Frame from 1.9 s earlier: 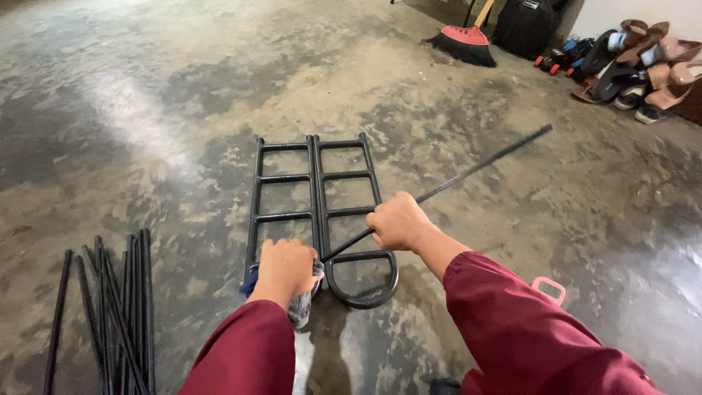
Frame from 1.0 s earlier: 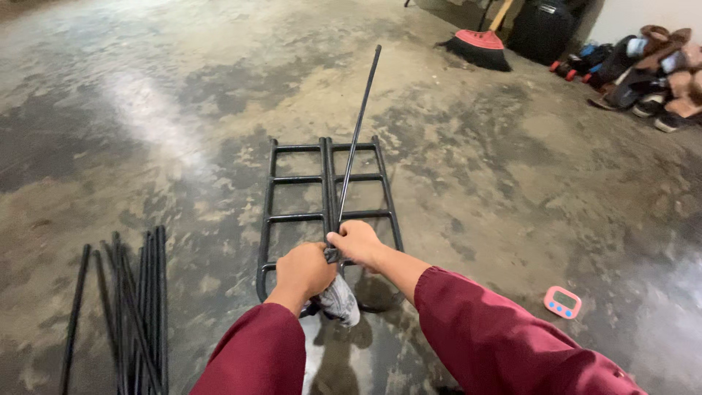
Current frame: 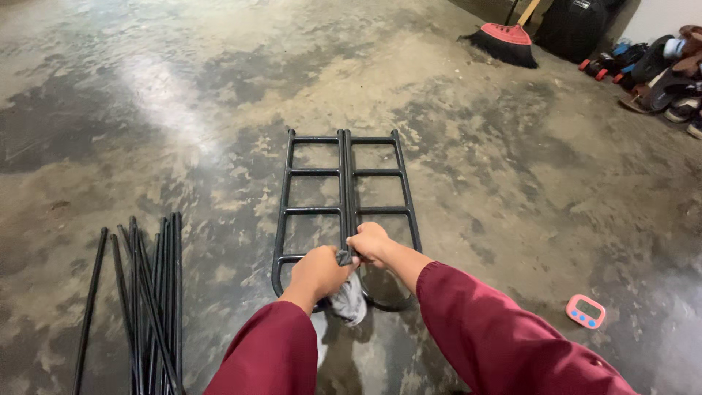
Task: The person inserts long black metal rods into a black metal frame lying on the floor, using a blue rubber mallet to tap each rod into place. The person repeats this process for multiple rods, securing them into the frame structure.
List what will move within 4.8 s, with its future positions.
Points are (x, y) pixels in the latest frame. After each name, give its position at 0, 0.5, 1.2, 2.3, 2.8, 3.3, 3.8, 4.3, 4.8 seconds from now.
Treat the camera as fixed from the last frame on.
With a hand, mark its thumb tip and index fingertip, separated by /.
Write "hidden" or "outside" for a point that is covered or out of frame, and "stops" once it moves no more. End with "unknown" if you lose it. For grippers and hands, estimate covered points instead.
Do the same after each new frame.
grey and blue cloth: (347, 296) (313, 297) (303, 301) (168, 315) (108, 363) (91, 390) (120, 380) (198, 324) (221, 274)
black metal rod: hidden hidden hidden hidden hidden (173, 309) (194, 275) (204, 262) (194, 240)
left hand: (358, 262)/(339, 265) (325, 269)/(312, 266) (315, 274)/(305, 269) (158, 286)/(151, 283) (95, 341)/(78, 329) (86, 364)/(73, 355) (115, 343)/(108, 337) (207, 294)/(199, 276) (287, 260)/(286, 230)
right hand: (348, 241)/(349, 244) (356, 252)/(362, 256) (355, 248)/(363, 238) (255, 286)/(262, 253) (208, 340)/(207, 317) (195, 393)/(192, 375) (236, 315)/(234, 301) (260, 283)/(265, 275) (291, 259)/(294, 245)

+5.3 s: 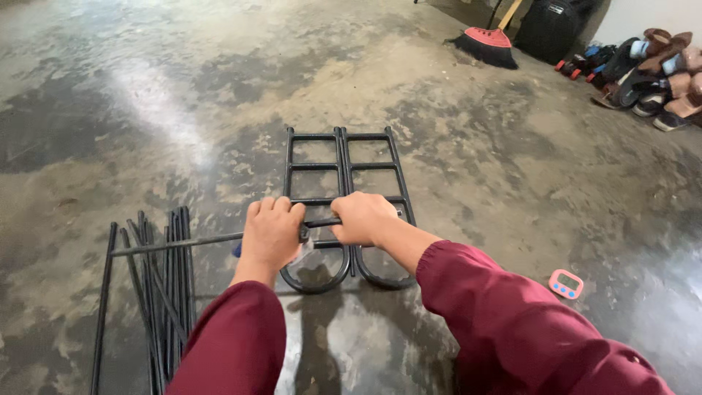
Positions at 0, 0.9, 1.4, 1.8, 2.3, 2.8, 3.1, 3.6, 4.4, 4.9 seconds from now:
grey and blue cloth: (301, 248) (331, 244) (306, 252) (354, 242) (287, 256) (338, 247) (350, 242) (295, 258) (316, 255) (295, 262)
black metal rod: (239, 236) (271, 232) (315, 223) (282, 225) (319, 224) (354, 220) (353, 219) (378, 214) (371, 215) (384, 209)
left hand: (295, 222)/(298, 216) (325, 219)/(326, 210) (302, 235)/(302, 219) (347, 216)/(349, 211) (281, 230)/(285, 225) (335, 218)/(336, 218) (341, 217)/(342, 215) (286, 226)/(288, 224) (313, 225)/(307, 220) (305, 240)/(284, 230)
right hand: (334, 230)/(341, 220) (361, 222)/(367, 217) (407, 212)/(412, 208) (371, 221)/(377, 217) (411, 215)/(416, 213) (364, 222)/(375, 225) (363, 224)/(373, 222) (398, 218)/(396, 212) (380, 215)/(381, 209) (405, 202)/(404, 201)

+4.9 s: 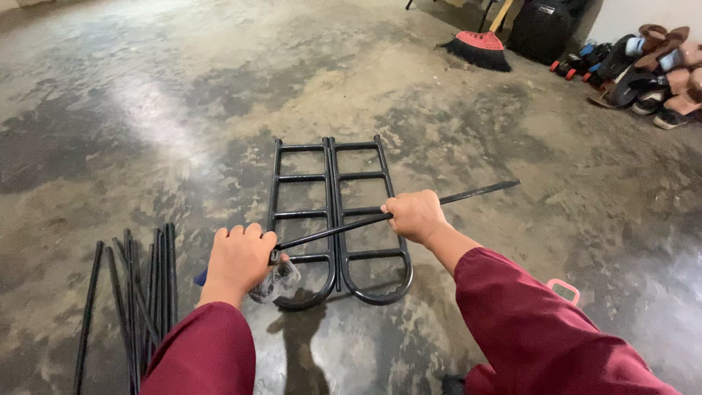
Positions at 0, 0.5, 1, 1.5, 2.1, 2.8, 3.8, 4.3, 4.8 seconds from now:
grey and blue cloth: (276, 279) (331, 252) (277, 271) (276, 272) (289, 292) (306, 256) (278, 259) (325, 249) (279, 254)
black metal rod: (367, 222) (334, 223) (365, 215) (356, 186) (394, 170) (361, 221) (359, 223) (328, 229) (357, 221)
left hand: (287, 256)/(265, 246) (322, 223)/(322, 224) (280, 244)/(264, 237) (281, 245)/(262, 238) (304, 273)/(286, 251) (293, 236)/(303, 223) (264, 235)/(266, 233) (318, 228)/(318, 227) (265, 234)/(266, 232)
right hand: (389, 214)/(389, 213) (346, 223)/(350, 221) (388, 209)/(392, 208) (389, 194)/(397, 190) (378, 173)/(373, 184) (348, 224)/(356, 225) (372, 225)/(380, 225) (340, 236)/(346, 235) (374, 226)/(380, 222)

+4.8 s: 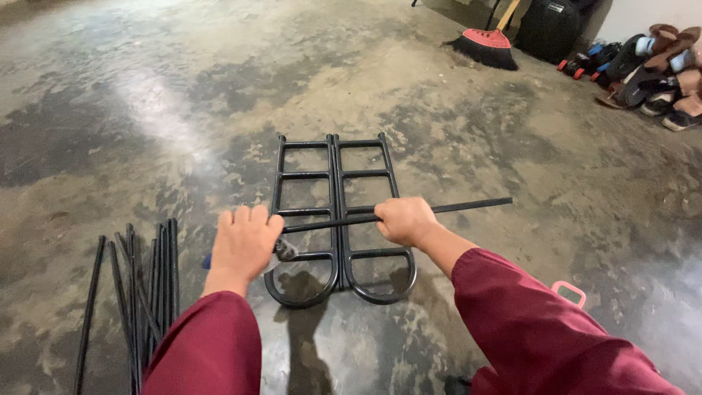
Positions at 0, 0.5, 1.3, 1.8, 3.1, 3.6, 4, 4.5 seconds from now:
grey and blue cloth: (283, 250) (291, 254) (269, 258) (303, 245) (296, 282) (330, 279) (341, 275) (350, 265)
black metal rod: (362, 218) (358, 222) (358, 224) (331, 230) (356, 195) (322, 189) (329, 198) (335, 197)
left hand: (269, 230)/(270, 228) (281, 230)/(282, 228) (260, 238)/(263, 235) (299, 231)/(299, 229) (294, 261)/(284, 244) (316, 246)/(305, 245) (329, 245)/(314, 249) (347, 236)/(324, 242)
right hand: (379, 224)/(385, 220) (371, 227)/(377, 225) (378, 227)/(383, 223) (346, 236)/(352, 233) (402, 212)/(406, 183) (379, 243)/(376, 222) (377, 248)/(373, 228) (373, 250)/(370, 231)

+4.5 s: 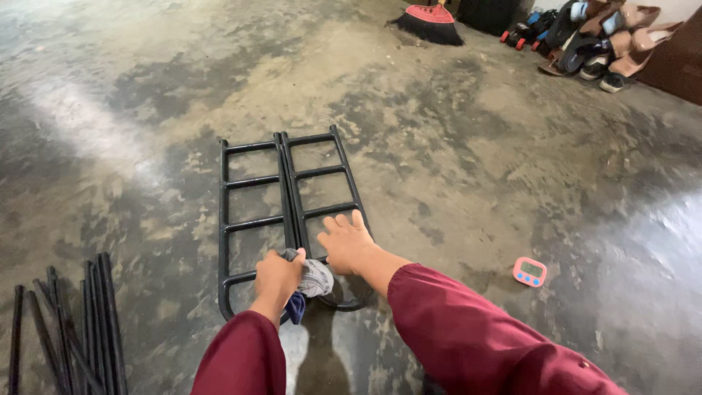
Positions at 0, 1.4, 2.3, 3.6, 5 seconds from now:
grey and blue cloth: (309, 281) (190, 320) outside outside (268, 288)
black metal rod: (286, 206) (262, 215) stops
black metal rod: hidden hidden hidden (114, 323) (184, 257)
left hand: (303, 250)/(279, 259) (178, 290)/(160, 282) outside outside (249, 261)/(252, 243)
right hand: (332, 262)/(327, 241) (237, 301)/(220, 262) outside/(127, 377) (175, 355)/(176, 344) (266, 262)/(273, 248)

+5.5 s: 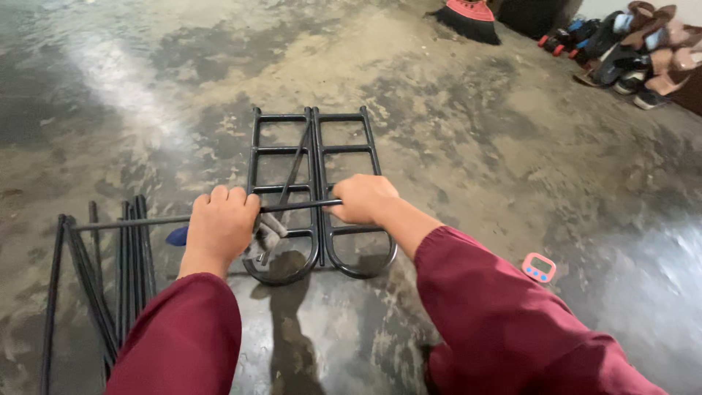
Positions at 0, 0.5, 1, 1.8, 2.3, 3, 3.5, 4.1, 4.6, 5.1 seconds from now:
grey and blue cloth: (263, 237) (313, 228) (292, 236) (308, 239) (286, 232) (289, 246) (307, 219) (264, 234) (298, 229) (315, 203)
black metal rod: (219, 216) (236, 216) (242, 218) (246, 227) (278, 209) (294, 206) (282, 195) (287, 190) (291, 193) (316, 152)
left hand: (247, 212)/(248, 210) (301, 211)/(302, 207) (279, 215)/(279, 211) (297, 220)/(297, 217) (278, 210)/(278, 206) (284, 204)/(286, 201) (290, 191)/(291, 190) (257, 193)/(259, 187) (295, 188)/(297, 184) (304, 166)/(287, 161)
right hand: (327, 211)/(341, 206) (331, 215)/(339, 212) (355, 215)/(364, 213) (355, 218)/(364, 215) (339, 213)/(352, 208) (337, 206)/(341, 201) (332, 199)/(339, 195) (335, 188)/(339, 185) (341, 187)/(347, 180) (323, 179)/(347, 196)

